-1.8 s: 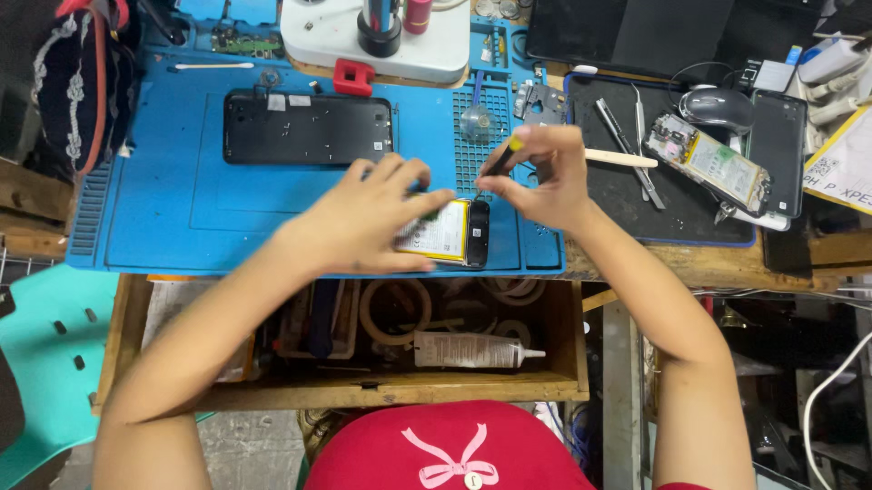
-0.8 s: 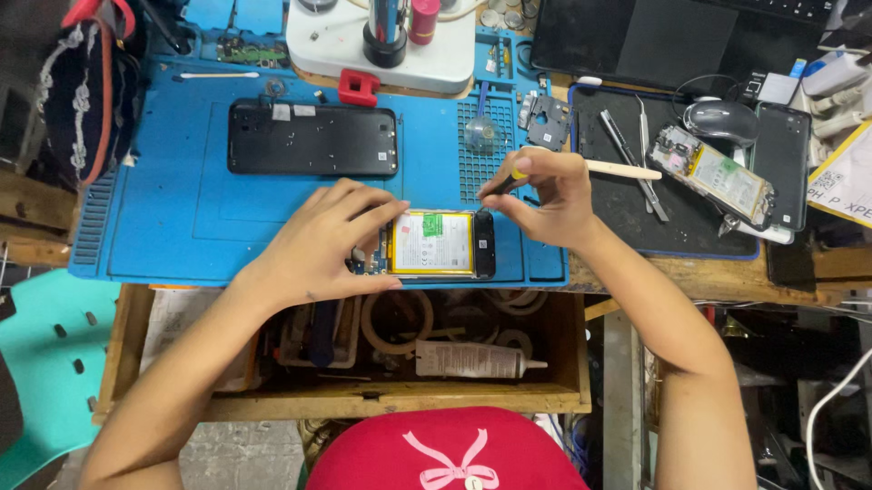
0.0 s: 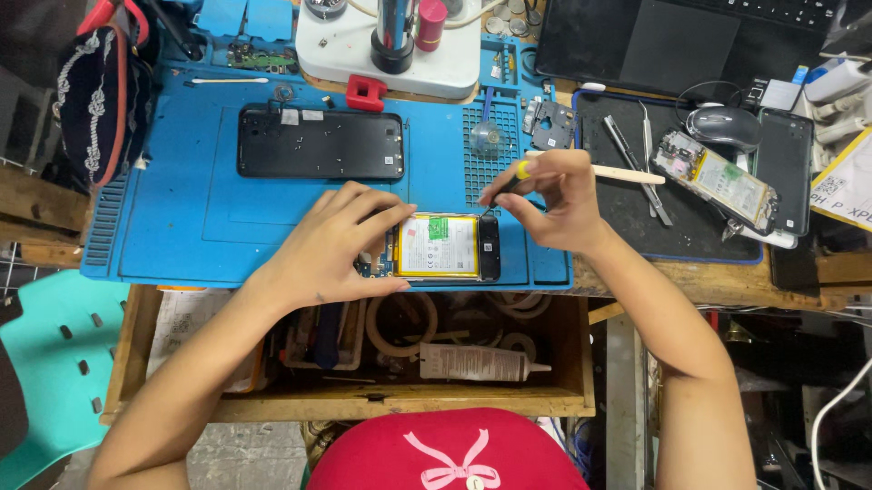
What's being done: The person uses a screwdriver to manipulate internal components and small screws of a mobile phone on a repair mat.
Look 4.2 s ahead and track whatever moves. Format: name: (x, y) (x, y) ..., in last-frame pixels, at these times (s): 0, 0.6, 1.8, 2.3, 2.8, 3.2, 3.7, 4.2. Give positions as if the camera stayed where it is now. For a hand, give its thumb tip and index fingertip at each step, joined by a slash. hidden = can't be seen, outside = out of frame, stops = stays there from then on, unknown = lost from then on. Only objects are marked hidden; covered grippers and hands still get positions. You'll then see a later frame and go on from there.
black screwdriver with yellow cap: (510, 185) (507, 190) (508, 185) (505, 189) (502, 189) (527, 163) (503, 231) (501, 234)
left hand: (403, 288)/(410, 208) (400, 290)/(409, 210) (400, 290)/(406, 217) (402, 288)/(415, 214) (406, 287)/(418, 210) (421, 295)/(431, 219) (424, 289)/(435, 212) (425, 287)/(432, 215)
right hand: (498, 198)/(529, 164) (492, 216)/(531, 172) (497, 197)/(527, 163) (497, 203)/(525, 173) (488, 203)/(516, 169) (512, 173)/(554, 137) (504, 234)/(461, 213) (508, 234)/(463, 214)

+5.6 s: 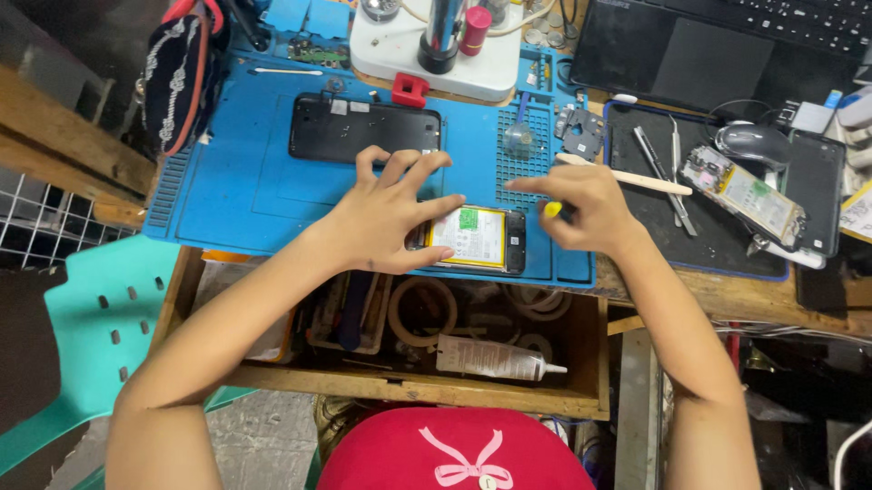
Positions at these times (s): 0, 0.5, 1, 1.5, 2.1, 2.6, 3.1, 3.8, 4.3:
black screwdriver with yellow cap: (559, 210) (678, 163) (619, 183) (617, 187) (587, 191) stops
left hand: (446, 255)/(456, 200) (468, 264)/(484, 209) (479, 266)/(501, 207) (483, 266)/(505, 207) (484, 269)/(511, 219) (483, 271)/(505, 221) (493, 272)/(516, 219) (512, 248)/(528, 221) (532, 232)/(529, 226)
right hand: (549, 215)/(514, 189) (691, 130)/(689, 129) (599, 166)/(624, 142) (601, 165)/(623, 142) (575, 176)/(594, 152) (574, 173)/(591, 150) (577, 163)/(588, 142) (592, 161)/(589, 140) (599, 161)/(593, 139)

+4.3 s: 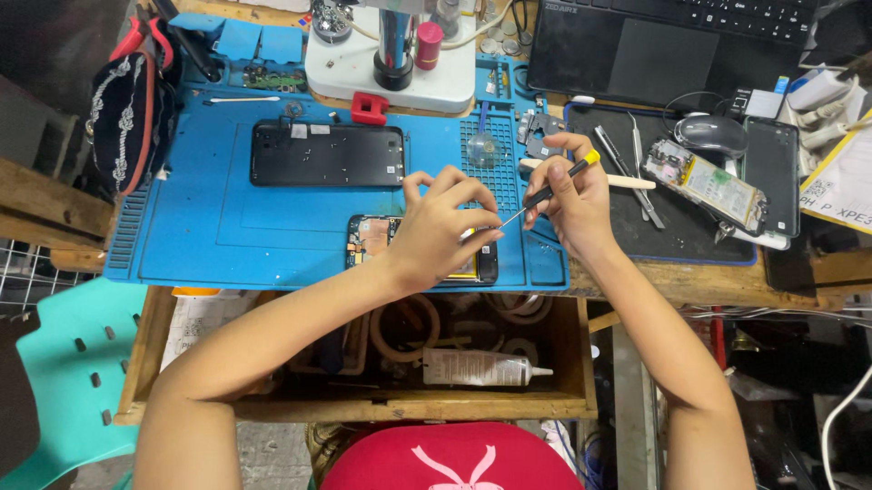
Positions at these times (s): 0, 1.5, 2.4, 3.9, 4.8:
black screwdriver with yellow cap: (548, 191) (548, 202) (534, 203) (535, 230) (518, 266)
left hand: (499, 239)/(495, 234) (484, 242)/(478, 222) (422, 263)/(417, 240) (458, 260)/(457, 254) (460, 253)/(455, 252)
right hand: (556, 164)/(549, 142) (539, 187)/(557, 156) (516, 193)/(534, 158) (539, 224)/(550, 185) (497, 267)/(539, 229)

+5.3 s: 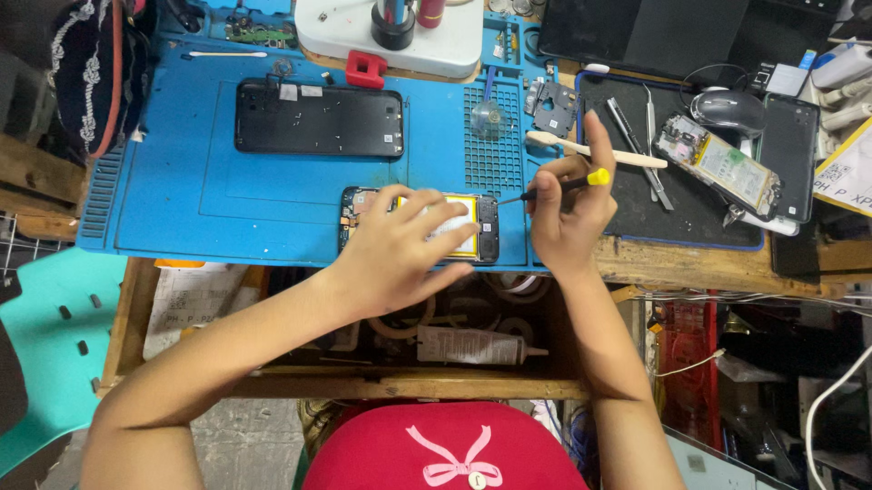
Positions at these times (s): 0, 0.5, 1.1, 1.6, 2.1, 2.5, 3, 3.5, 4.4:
black screwdriver with yellow cap: (553, 189) (547, 185) (536, 187) (527, 185) (531, 186) (537, 186) (536, 182) (534, 178) (527, 182)
left hand: (466, 271)/(475, 228) (453, 280)/(471, 240) (441, 278)/(460, 240) (425, 281)/(450, 241) (421, 273)/(438, 237) stops
right hand: (543, 168)/(594, 119) (535, 162)/(578, 115) (506, 176)/(561, 148) (509, 182)/(523, 159) (519, 177)/(520, 157) (525, 180)/(533, 165) (511, 181)/(530, 158) (514, 179)/(533, 151) (511, 179)/(519, 149)

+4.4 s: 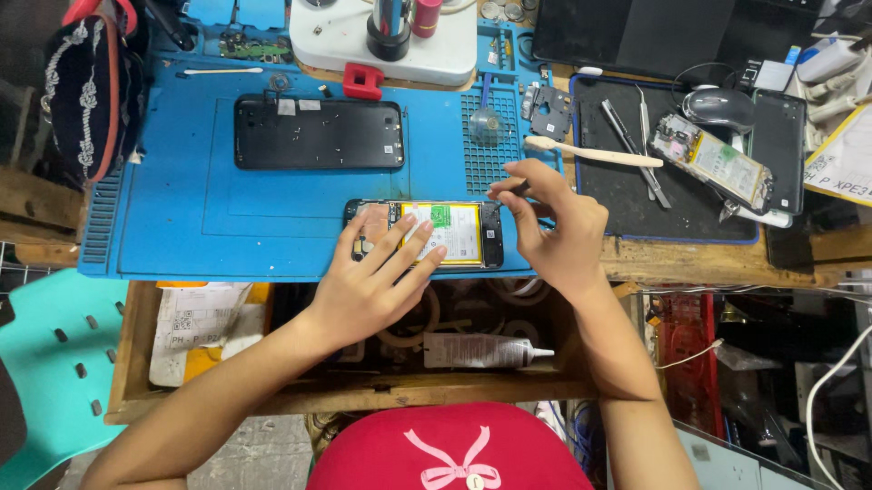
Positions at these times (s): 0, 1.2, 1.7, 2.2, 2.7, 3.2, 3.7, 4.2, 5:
black screwdriver with yellow cap: (522, 191) (537, 181) (629, 177) (605, 183) (593, 187) (562, 212) (505, 232) (508, 237) (495, 279)
left hand: (422, 278)/(436, 249) (420, 279)/(434, 248) (421, 279)/(437, 250) (423, 277)/(438, 248) (421, 278)/(437, 247) (434, 283)/(433, 250) (446, 288)/(443, 272) (440, 282)/(435, 275) (432, 275)/(429, 271)
right hand: (506, 188)/(513, 159) (523, 184)/(565, 140) (634, 161)/(623, 162) (615, 165)/(603, 175) (601, 165)/(594, 177) (585, 192)/(570, 203) (523, 214)/(507, 223) (525, 225)/(510, 229) (477, 277)/(484, 272)

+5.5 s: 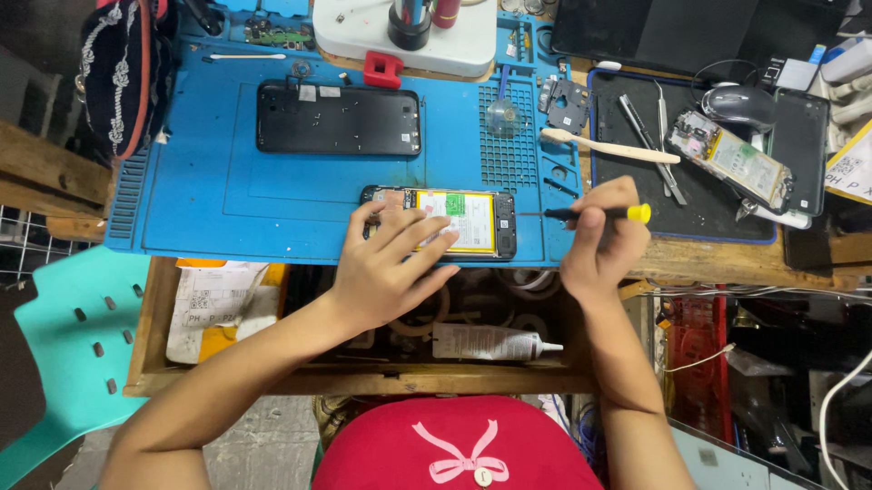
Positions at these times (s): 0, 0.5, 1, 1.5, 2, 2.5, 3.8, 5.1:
black screwdriver with yellow cap: (583, 214) (563, 204) (555, 203) (544, 203) (544, 195) (535, 198) (529, 200) (532, 187)
left hand: (452, 269)/(451, 235) (447, 271)/(453, 243) (446, 270)/(454, 243) (460, 272)/(478, 217) (461, 226)/(491, 210) (462, 223)/(498, 210) (464, 219)/(496, 197) (495, 217)/(498, 175)
right hand: (588, 208)/(579, 207) (558, 192)/(557, 197) (548, 193)/(551, 200) (521, 197)/(536, 200) (517, 194)/(529, 192) (509, 195)/(549, 163) (523, 207)/(532, 179) (510, 198)/(520, 166)

